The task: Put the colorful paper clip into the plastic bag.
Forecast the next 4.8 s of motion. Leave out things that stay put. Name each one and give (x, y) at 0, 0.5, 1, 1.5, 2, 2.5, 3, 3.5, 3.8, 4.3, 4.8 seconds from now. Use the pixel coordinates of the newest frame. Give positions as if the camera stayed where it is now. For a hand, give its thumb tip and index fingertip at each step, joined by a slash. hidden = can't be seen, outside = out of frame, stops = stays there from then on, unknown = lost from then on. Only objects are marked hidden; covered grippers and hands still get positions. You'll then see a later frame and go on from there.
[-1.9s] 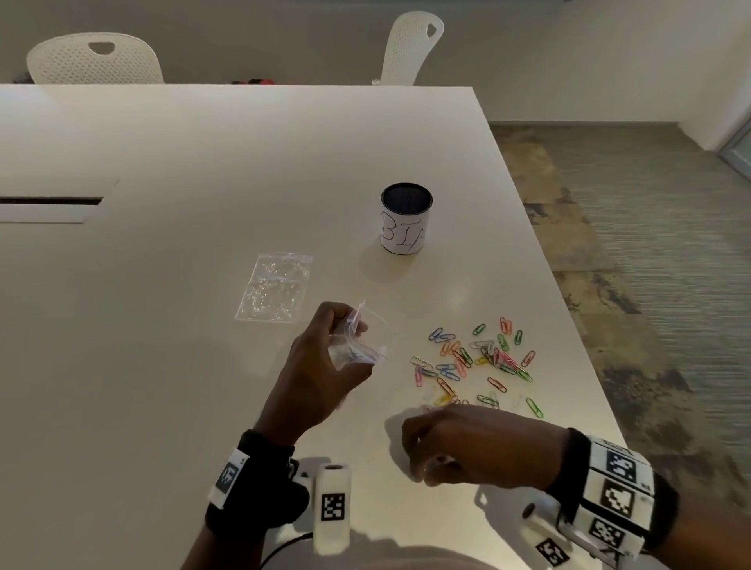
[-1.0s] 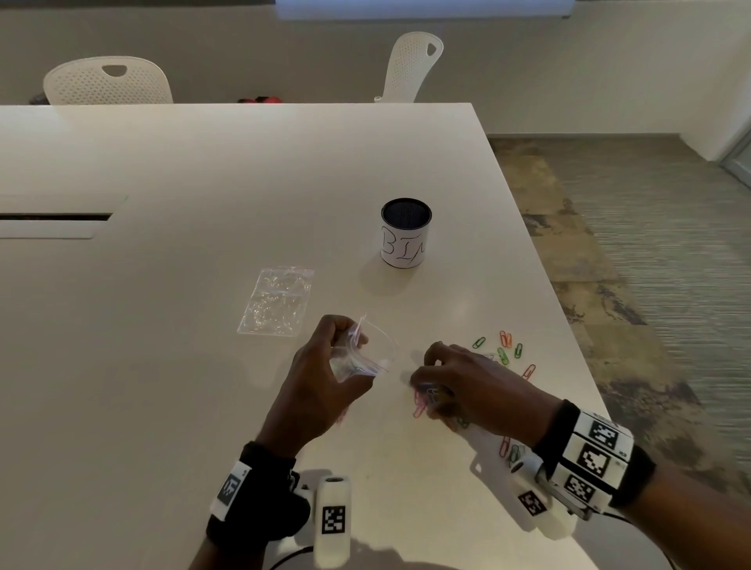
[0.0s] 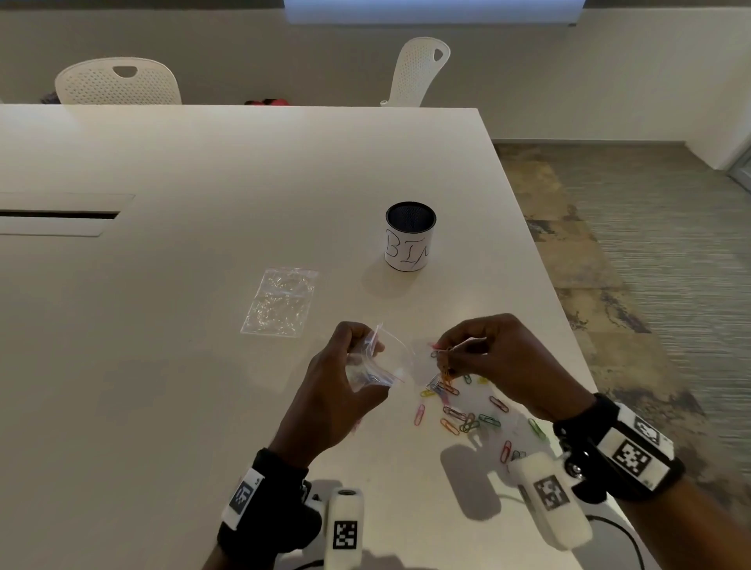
bunch of colorful paper clips: (468, 405) (468, 405) (468, 405) (466, 397) (465, 398) (464, 394) (470, 401) (497, 385) stops
right hand: (443, 361)/(441, 354) (394, 351)/(390, 339) (441, 345)/(437, 325) (413, 418)/(429, 359) (415, 399)/(414, 358) (448, 427)/(424, 382) (437, 386)/(435, 388) (445, 354)/(447, 348) (411, 351)/(413, 344) (419, 357)/(415, 353) (403, 436)/(395, 426)

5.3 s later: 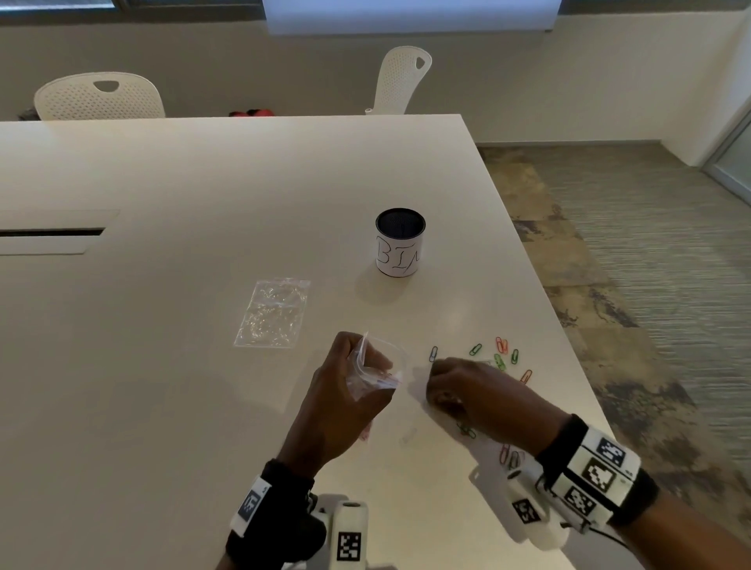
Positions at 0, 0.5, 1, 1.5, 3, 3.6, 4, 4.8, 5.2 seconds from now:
clear plastic zip bag: (375, 370) (378, 370) (377, 370) (377, 371) (385, 373) (382, 378) (387, 375) (397, 375) (398, 377)
bunch of colorful paper clips: (493, 388) (493, 388) (493, 388) (491, 403) (494, 424) (494, 424) (494, 424) (497, 421) (497, 436)
left hand: (391, 385)/(376, 360) (392, 388)/(376, 361) (394, 389)/(375, 358) (390, 390)/(374, 360) (401, 393)/(384, 363) (402, 391)/(384, 356) (410, 389)/(391, 356) (414, 393)/(397, 363) (415, 394)/(396, 363)
right hand: (436, 402)/(429, 401) (443, 387)/(434, 391) (433, 436)/(420, 423) (464, 423)/(454, 406) (455, 378)/(452, 372) (396, 358)/(382, 354) (404, 356)/(398, 338) (452, 395)/(468, 352) (447, 391)/(441, 391)

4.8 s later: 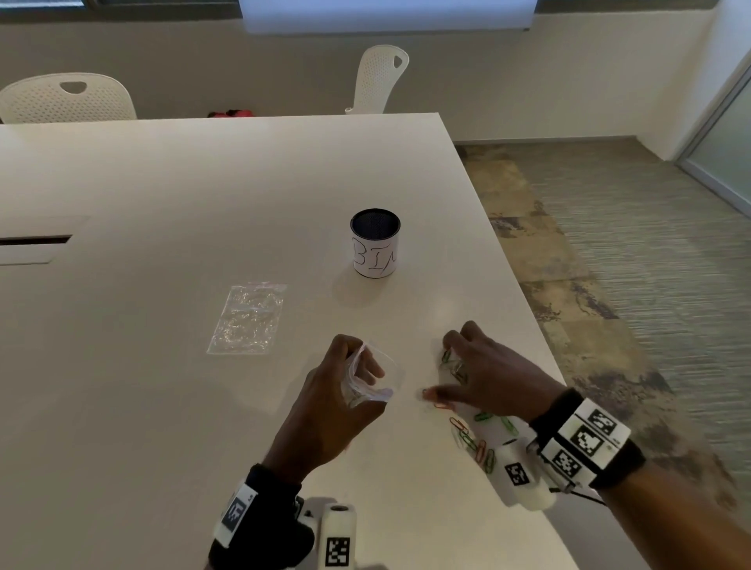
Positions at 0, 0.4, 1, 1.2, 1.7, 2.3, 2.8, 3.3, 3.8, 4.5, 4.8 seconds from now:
bunch of colorful paper clips: (472, 421) (471, 435) (468, 424) (468, 424) (468, 424) (468, 424) (468, 424) (432, 397) (413, 387) (407, 397) (407, 397)
right hand: (428, 396)/(444, 352) (423, 392)/(417, 392) (440, 378)/(439, 374) (430, 364)/(433, 357) (377, 361)/(375, 345) (419, 347)/(413, 342) (483, 478)/(483, 383) (431, 408)/(432, 383) (424, 376)/(422, 369) (403, 355)/(401, 344) (375, 368)/(361, 360)

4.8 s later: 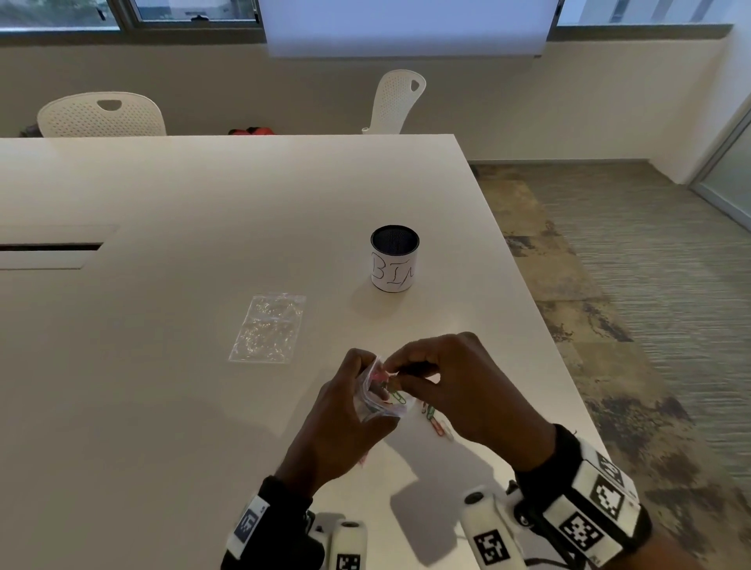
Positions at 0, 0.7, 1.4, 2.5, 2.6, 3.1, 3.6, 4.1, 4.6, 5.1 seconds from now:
clear plastic zip bag: (379, 395) (378, 391) (381, 390) (376, 391) (377, 388) (375, 388) (378, 388) (375, 388) (370, 391) (367, 385)
bunch of colorful paper clips: (432, 417) (432, 417) (425, 415) (430, 420) (430, 420) (426, 415) (428, 392) (429, 367) (378, 381) (357, 444)
left hand: (400, 410)/(382, 373) (398, 409)/(379, 381) (395, 410)/(376, 378) (395, 408)/(376, 375) (395, 408)/(377, 379) (393, 405)/(374, 376) (394, 407)/(373, 375) (394, 405)/(373, 375) (393, 405)/(374, 373) (382, 401)/(364, 376)
right hand: (397, 379)/(384, 371) (438, 351)/(434, 345) (418, 394)/(412, 394) (390, 364)/(386, 358) (411, 355)/(409, 346) (429, 432)/(416, 387) (419, 395)/(412, 402) (430, 366)/(430, 367) (388, 367)/(375, 363) (441, 427)/(438, 412)

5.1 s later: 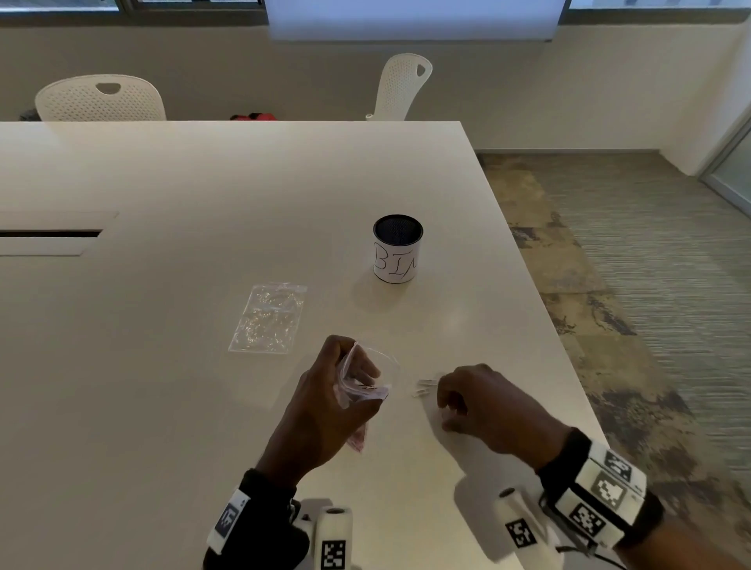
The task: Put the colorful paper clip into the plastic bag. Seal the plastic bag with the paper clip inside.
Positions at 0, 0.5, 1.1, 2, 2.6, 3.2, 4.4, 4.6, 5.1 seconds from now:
clear plastic zip bag: (367, 377) (368, 378) (367, 380) (368, 378) (372, 379) (368, 381) (367, 368) (382, 373) (396, 393)
bunch of colorful paper clips: (357, 437) (358, 439) (360, 440) (359, 441) (361, 441) (361, 441) (369, 382) (384, 387) (398, 419)
left hand: (383, 394)/(365, 368) (386, 394)/(368, 370) (385, 395)/(367, 370) (383, 396)/(365, 370) (389, 394)/(370, 366) (387, 394)/(367, 359) (325, 345)/(331, 349) (340, 352)/(346, 358) (389, 359)/(384, 348)
right hand: (442, 421)/(439, 405) (430, 397)/(422, 396) (411, 348)/(410, 341) (428, 389)/(422, 387) (390, 356)/(383, 346) (378, 353)/(374, 350) (401, 345)/(396, 342) (418, 350)/(418, 338) (425, 356)/(422, 340)

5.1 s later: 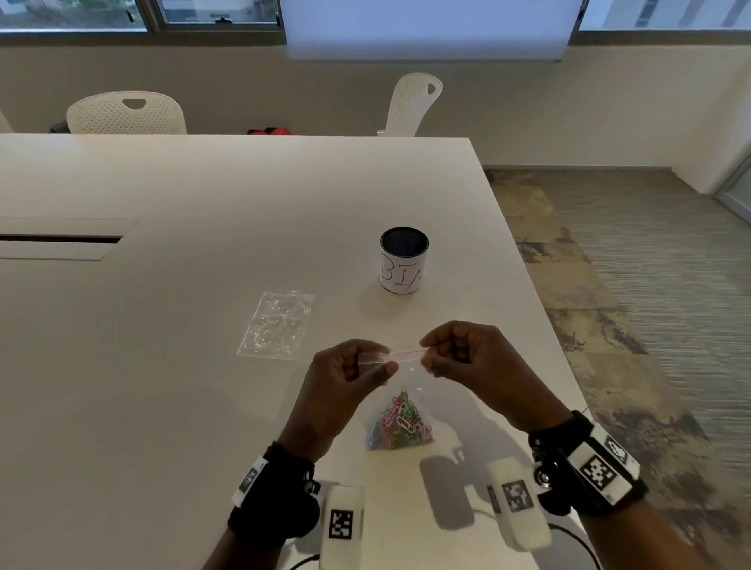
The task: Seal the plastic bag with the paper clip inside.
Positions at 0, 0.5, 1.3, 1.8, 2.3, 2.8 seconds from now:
right hand: (426, 364)/(424, 349) (411, 365)/(410, 365) (412, 364)/(412, 365) (412, 364)/(411, 365) (427, 357)/(432, 362) (429, 357)/(437, 363)

